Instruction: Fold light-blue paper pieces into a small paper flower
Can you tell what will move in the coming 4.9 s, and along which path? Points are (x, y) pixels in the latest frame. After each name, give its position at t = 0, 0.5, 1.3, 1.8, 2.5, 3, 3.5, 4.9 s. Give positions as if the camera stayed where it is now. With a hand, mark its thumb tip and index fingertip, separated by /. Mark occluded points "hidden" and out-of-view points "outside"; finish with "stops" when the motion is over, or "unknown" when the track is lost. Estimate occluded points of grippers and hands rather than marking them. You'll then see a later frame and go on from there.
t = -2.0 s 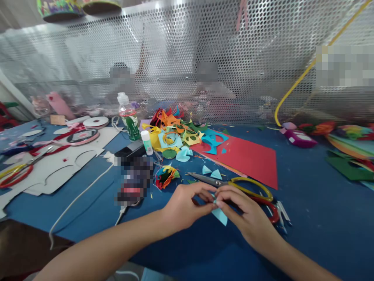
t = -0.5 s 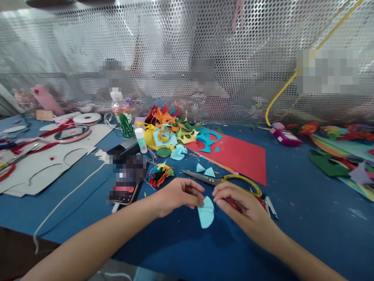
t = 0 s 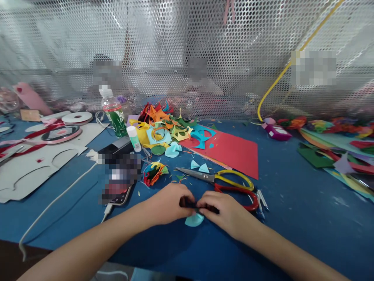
light-blue folded paper piece: (195, 218) (195, 218) (196, 218) (194, 217) (201, 210) (201, 203) (203, 210) (202, 218)
left hand: (195, 213)/(198, 207) (194, 212)/(197, 214) (193, 214)/(196, 217) (198, 205)/(197, 210) (199, 205)/(198, 210) (200, 197)/(202, 201) (204, 209)/(206, 211) (202, 211)/(205, 213)
right hand: (201, 209)/(197, 211) (200, 210)/(197, 214) (210, 212)/(210, 217) (205, 206)/(203, 210) (205, 202)/(202, 207) (208, 198)/(207, 203) (209, 204)/(206, 209) (206, 205)/(208, 214)

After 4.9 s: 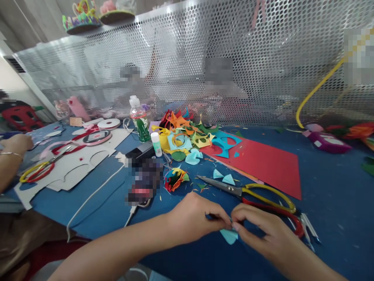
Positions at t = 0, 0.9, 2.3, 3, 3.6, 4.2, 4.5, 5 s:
light-blue folded paper piece: (230, 233) (230, 227) (229, 224) (229, 225) (228, 227) (228, 222) (226, 218) (228, 218)
left hand: (229, 225)/(233, 228) (225, 222)/(231, 214) (225, 221)/(230, 216) (224, 217)/(233, 219) (228, 220)/(229, 215) (227, 222)/(228, 217) (229, 218)/(225, 213) (228, 216)/(224, 214)
right hand: (234, 219)/(236, 230) (235, 217)/(238, 227) (231, 218)/(233, 227) (232, 214)/(234, 225) (232, 218)/(236, 228) (232, 217)/(234, 227) (233, 218)/(233, 222) (234, 214)/(234, 222)

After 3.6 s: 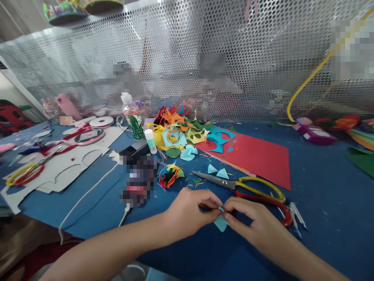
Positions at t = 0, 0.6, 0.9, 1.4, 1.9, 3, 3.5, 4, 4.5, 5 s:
light-blue folded paper piece: (221, 220) (221, 216) (220, 212) (221, 212) (220, 214) (220, 200) (222, 207) (224, 204) (217, 236) (215, 228)
left hand: (221, 213)/(222, 209) (220, 216)/(221, 211) (222, 212)/(218, 207) (221, 209)/(217, 208) (219, 216)/(218, 217) (226, 210)/(220, 206) (228, 210)/(212, 200) (223, 200)/(219, 203) (221, 211)/(215, 219) (215, 219)/(218, 216)
right hand: (225, 211)/(229, 220) (225, 210)/(227, 220) (226, 211)/(226, 216) (227, 207)/(227, 215) (221, 208)/(223, 218) (226, 206)/(219, 207) (222, 212)/(222, 196) (226, 203)/(229, 209) (221, 214)/(218, 218) (221, 218)/(220, 219)

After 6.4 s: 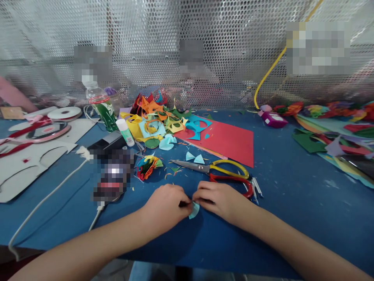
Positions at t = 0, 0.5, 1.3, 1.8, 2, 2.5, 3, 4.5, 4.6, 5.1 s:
light-blue folded paper piece: (194, 209) (195, 208) (198, 189) (198, 189) (198, 191) (199, 187) (200, 196) (196, 189) (197, 188) (196, 192)
left hand: (190, 204)/(190, 210) (190, 203)/(182, 214) (194, 191)/(196, 191) (196, 193)/(200, 191) (198, 194)/(203, 197) (196, 186)/(198, 188) (199, 193)/(205, 193) (194, 186)/(197, 187) (193, 186)/(197, 186) (195, 193)/(191, 195)
right hand: (197, 201)/(194, 204) (202, 205)/(199, 206) (202, 190)/(198, 186) (203, 189)/(198, 190) (202, 191)/(197, 194) (202, 183)/(202, 187) (203, 190)/(202, 194) (203, 187)/(203, 192) (203, 186)/(203, 190) (201, 190)/(201, 196)

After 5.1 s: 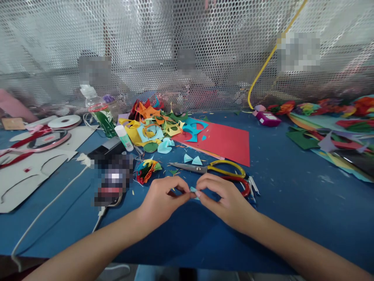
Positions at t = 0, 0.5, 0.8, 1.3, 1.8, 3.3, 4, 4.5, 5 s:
light-blue folded paper piece: (194, 193) (193, 189) (193, 194) (193, 187) (191, 199) (188, 158) stops
light-blue folded paper piece: (166, 145) (166, 145) (166, 145) (166, 145) (166, 145) (166, 145) (179, 155) (189, 170) (191, 194)
left hand: (193, 194)/(189, 196) (190, 189)/(188, 189) (189, 193)/(187, 196) (192, 190)/(189, 179) (192, 200)/(190, 198) (166, 148)/(167, 141) (175, 154)/(177, 159) (188, 180)/(188, 168) (193, 190)/(192, 185)
right hand: (199, 191)/(199, 197) (199, 188)/(200, 194) (198, 191)/(197, 196) (200, 190)/(199, 190) (193, 196)/(194, 201) (208, 166)/(206, 164) (192, 167)/(187, 151) (189, 174)/(191, 173) (196, 194)/(193, 191)

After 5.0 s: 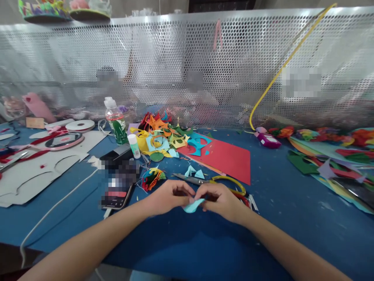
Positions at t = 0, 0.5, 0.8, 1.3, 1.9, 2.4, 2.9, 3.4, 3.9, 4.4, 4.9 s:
light-blue folded paper piece: (193, 205) (193, 220) (194, 220) (194, 220) (193, 220) (195, 205) (196, 197) (197, 199) (198, 200) (198, 198) (198, 202)
left hand: (196, 199)/(196, 196) (191, 213)/(191, 215) (190, 214)/(193, 216) (190, 218)/(191, 223) (190, 214)/(191, 215) (196, 204)/(199, 207) (196, 202)/(199, 204) (197, 202)/(199, 204) (197, 204)/(202, 199) (196, 200)/(199, 200) (198, 208)/(196, 207)
right hand: (199, 204)/(196, 201) (196, 211)/(193, 214) (196, 212)/(193, 217) (201, 214)/(199, 219) (199, 212)/(198, 216) (202, 200)/(199, 201) (201, 202)/(197, 202) (201, 200)/(198, 199) (203, 199)/(202, 203) (203, 199)/(200, 201) (201, 203)/(198, 210)

